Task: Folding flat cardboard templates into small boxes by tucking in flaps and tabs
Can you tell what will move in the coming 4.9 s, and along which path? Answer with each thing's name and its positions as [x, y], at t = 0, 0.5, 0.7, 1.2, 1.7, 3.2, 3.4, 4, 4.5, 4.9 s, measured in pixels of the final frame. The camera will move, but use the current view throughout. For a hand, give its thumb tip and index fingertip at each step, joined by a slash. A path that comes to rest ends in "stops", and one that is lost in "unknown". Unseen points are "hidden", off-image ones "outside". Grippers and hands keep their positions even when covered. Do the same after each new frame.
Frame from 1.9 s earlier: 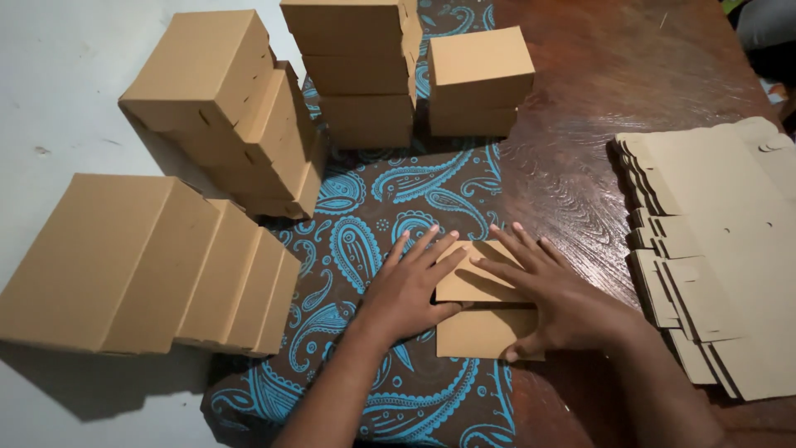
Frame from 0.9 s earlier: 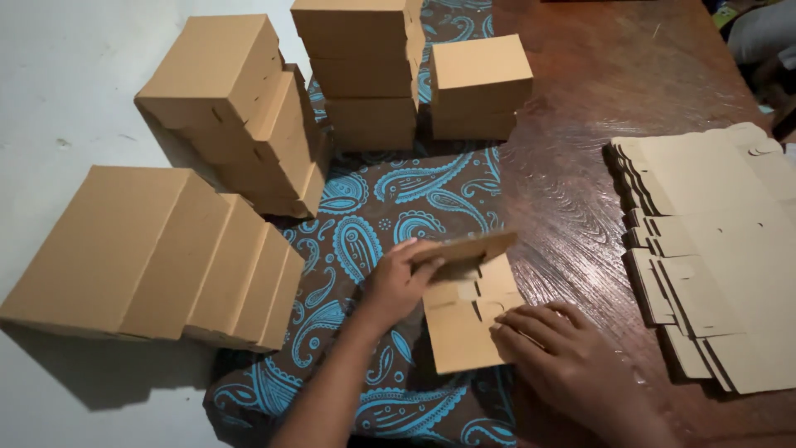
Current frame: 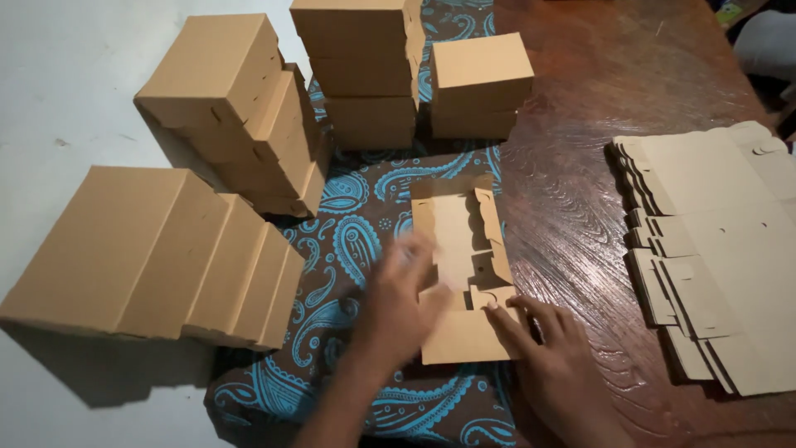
brown cardboard folding box: [464, 274] [477, 268] [478, 273] [481, 276] [470, 277] [473, 270] stops
left hand: [446, 284]/[434, 246] [473, 362]/[471, 364] [487, 391]/[480, 387] [523, 425]/[518, 412] [521, 389]/[532, 391] [534, 394]/[538, 354] [532, 399]/[538, 353] [533, 401]/[537, 354] [535, 408]/[540, 352] [535, 410]/[539, 350]
right hand: [520, 361]/[494, 307] [557, 352]/[529, 304] [551, 332]/[531, 298] [521, 334]/[525, 320] [525, 342]/[523, 318] [534, 352]/[546, 325] [534, 355]/[546, 326] [533, 358]/[530, 333] [535, 353]/[537, 335] [530, 349]/[527, 337]

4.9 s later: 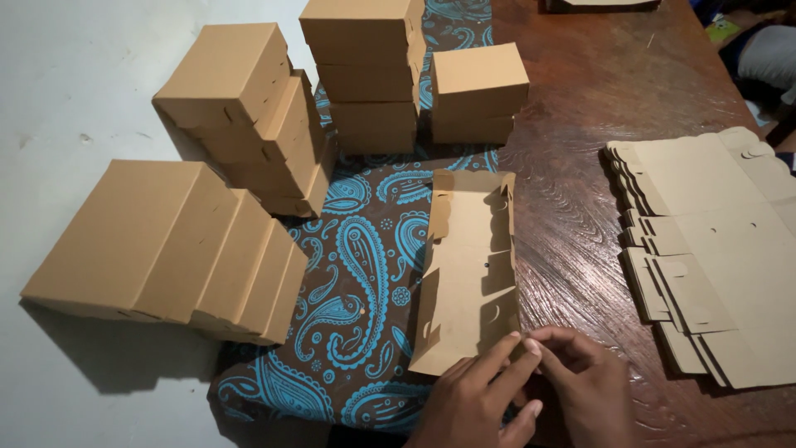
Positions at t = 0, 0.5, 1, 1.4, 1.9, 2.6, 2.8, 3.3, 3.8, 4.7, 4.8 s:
left hand: [534, 405]/[537, 346] [420, 324]/[430, 302] [409, 332]/[422, 320] [425, 337]/[419, 314] [434, 340]/[423, 314] [438, 342]/[438, 319] [443, 330]/[439, 305] [530, 250]/[520, 214] [517, 261]/[523, 238] [540, 295]/[533, 265] [545, 299]/[537, 268]
right hand: [529, 348]/[526, 336] [444, 381]/[444, 349] [461, 358]/[455, 350] [446, 343]/[439, 334] [451, 344]/[444, 333] [442, 356]/[440, 344] [508, 314]/[510, 294] [549, 286]/[538, 264] [546, 265]/[545, 254] [535, 262]/[528, 245] [533, 260]/[532, 251]

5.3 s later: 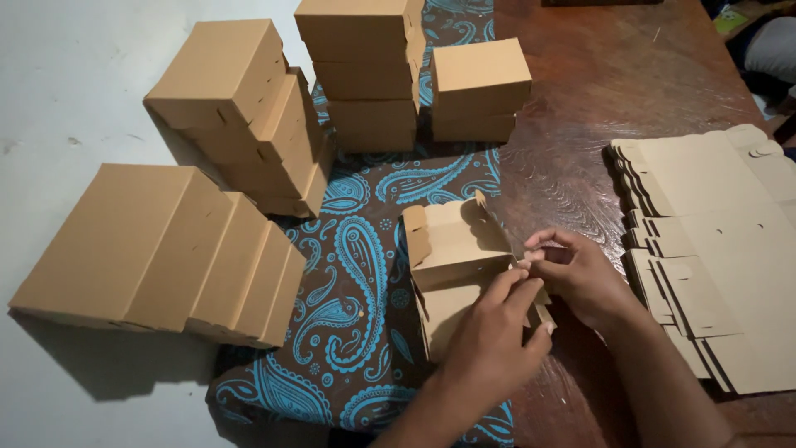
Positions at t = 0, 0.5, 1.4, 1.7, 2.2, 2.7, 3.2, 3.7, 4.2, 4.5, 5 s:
left hand: [548, 326]/[541, 283] [541, 324]/[536, 271] [437, 288]/[432, 250] [433, 286]/[405, 245] [409, 286]/[405, 270] [405, 282]/[398, 275] [405, 281]/[399, 274] [401, 281]/[397, 271] [406, 282]/[401, 259] [417, 288]/[403, 264] [420, 289]/[411, 265]
right hand: [525, 263]/[528, 251] [528, 260]/[529, 251] [534, 263]/[514, 234] [533, 261]/[522, 231] [512, 256]/[509, 229] [431, 278]/[428, 283] [420, 281]/[417, 275] [416, 286]/[412, 277] [410, 289]/[412, 278] [430, 287]/[418, 276] [490, 217]/[507, 170]

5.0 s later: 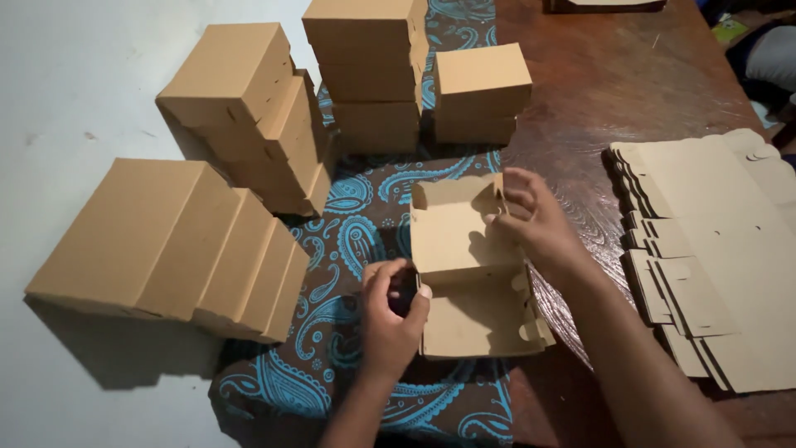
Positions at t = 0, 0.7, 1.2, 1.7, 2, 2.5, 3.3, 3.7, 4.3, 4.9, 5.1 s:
brown cardboard folding box: [473, 269] [471, 283] [466, 286] [460, 288] [459, 288] [491, 285] [482, 284] [480, 284] [487, 284] [468, 282] [480, 284]
left hand: [422, 289]/[413, 265] [521, 214]/[524, 202] [502, 233]/[514, 222] [513, 240]/[514, 223] [509, 244]/[509, 220] [454, 247]/[440, 194] [426, 238]/[421, 232] [423, 242]/[421, 243] [427, 249]/[420, 246] [405, 256]/[404, 254] [410, 257]/[412, 245]
right hand: [491, 219]/[508, 173] [518, 225]/[522, 224] [512, 225]/[529, 204] [508, 229]/[518, 210] [508, 229]/[507, 217] [538, 210]/[552, 205] [444, 234]/[439, 220] [428, 243]/[429, 228] [425, 251]/[429, 235] [489, 251]/[508, 217] [549, 277]/[543, 228]

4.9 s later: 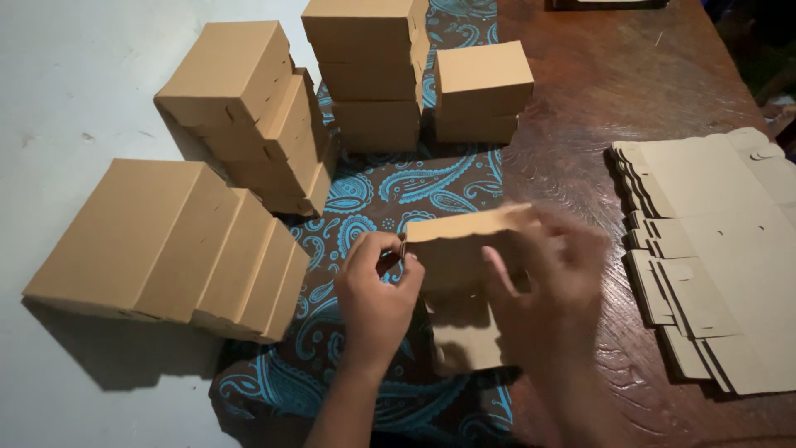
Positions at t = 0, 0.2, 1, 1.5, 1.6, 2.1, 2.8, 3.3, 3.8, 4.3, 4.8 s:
brown cardboard folding box: [469, 281] [481, 284] [492, 279] [493, 282] [494, 282] [499, 284] [489, 288] [485, 295] [485, 294] [480, 287] [466, 280]
left hand: [406, 255]/[404, 253] [411, 257]/[413, 245] [422, 276]/[431, 229] [428, 293]/[435, 247] [430, 291]/[435, 245] [433, 287]/[437, 245] [423, 318]/[432, 271] [416, 334]/[429, 284] [438, 344]/[431, 291] [443, 344]/[426, 290] [415, 328]/[414, 282]
right hand: [490, 251]/[509, 216] [550, 276]/[544, 228] [553, 273]/[543, 236] [555, 317]/[565, 254] [551, 319]/[567, 271] [543, 322]/[558, 270] [545, 336]/[542, 272] [533, 350]/[535, 298] [527, 357]/[536, 305] [513, 349]/[521, 291] [520, 326]/[494, 298]

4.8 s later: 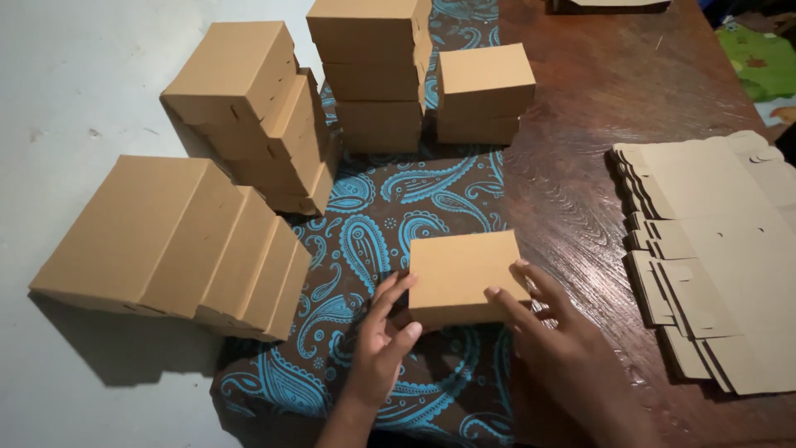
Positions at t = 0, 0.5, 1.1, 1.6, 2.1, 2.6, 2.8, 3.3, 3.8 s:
brown cardboard folding box: [466, 277] [486, 249] [524, 59] [486, 45] [484, 46] [486, 49] stops
left hand: [416, 326]/[414, 280] [418, 329]/[404, 268] [439, 331]/[440, 288] [437, 329]/[439, 287] [436, 329]/[441, 287] [437, 330]/[441, 287] [436, 328]/[440, 286] [436, 327]/[440, 287] [441, 332]/[449, 301]
right hand: [520, 324]/[494, 296] [532, 294]/[516, 254] [569, 108]/[581, 44] [523, 79]/[528, 26] [519, 71]/[525, 25] [524, 84]/[535, 22] [542, 81]/[539, 31] [533, 128]/[549, 64] [661, 262]/[687, 224]

